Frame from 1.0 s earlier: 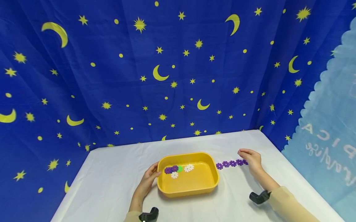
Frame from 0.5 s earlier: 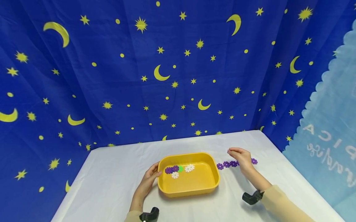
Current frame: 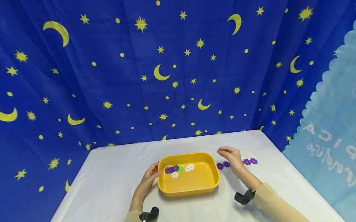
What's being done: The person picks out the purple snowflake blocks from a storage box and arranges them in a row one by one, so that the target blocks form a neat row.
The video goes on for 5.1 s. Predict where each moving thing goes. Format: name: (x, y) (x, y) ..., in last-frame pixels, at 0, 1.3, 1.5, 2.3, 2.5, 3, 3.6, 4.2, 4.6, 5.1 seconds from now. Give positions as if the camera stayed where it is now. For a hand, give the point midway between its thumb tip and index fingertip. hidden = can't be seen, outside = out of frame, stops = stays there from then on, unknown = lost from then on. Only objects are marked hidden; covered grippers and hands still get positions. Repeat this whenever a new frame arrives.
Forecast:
right hand: (217, 150) (195, 154) (192, 155) (177, 161) (176, 163) (175, 166) (173, 171) stops

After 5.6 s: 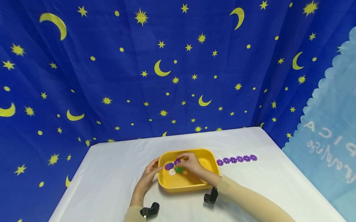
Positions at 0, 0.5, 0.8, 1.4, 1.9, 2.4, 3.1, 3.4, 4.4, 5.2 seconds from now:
purple snowflake block: (177, 162) (186, 161) (194, 158) (204, 156) (215, 152) (230, 150) (248, 149) (254, 150) (259, 154) (260, 156)
right hand: (175, 163) (185, 161) (193, 158) (204, 156) (214, 152) (230, 150) (248, 149) (253, 150) (260, 155) (262, 153)

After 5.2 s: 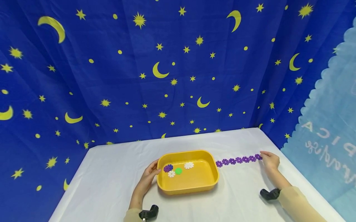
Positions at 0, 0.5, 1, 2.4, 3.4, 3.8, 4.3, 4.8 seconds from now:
right hand: (261, 154) (246, 149) (234, 147) (202, 152) (176, 158) (170, 162) (167, 165) (164, 170)

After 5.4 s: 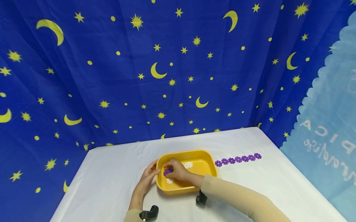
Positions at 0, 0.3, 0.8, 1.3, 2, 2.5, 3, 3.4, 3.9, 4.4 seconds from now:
purple snowflake block: (167, 173) (169, 170) (170, 165) (171, 164) (175, 162) (181, 161) (191, 157) (203, 153) (223, 146) (240, 147)
right hand: (163, 172) (165, 171) (167, 165) (168, 163) (173, 160) (179, 160) (191, 156) (202, 152) (222, 145) (239, 145)

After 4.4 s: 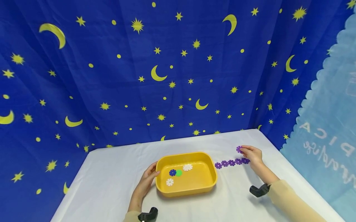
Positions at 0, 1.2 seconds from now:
purple snowflake block: (240, 149) (263, 155)
right hand: (239, 147) (262, 154)

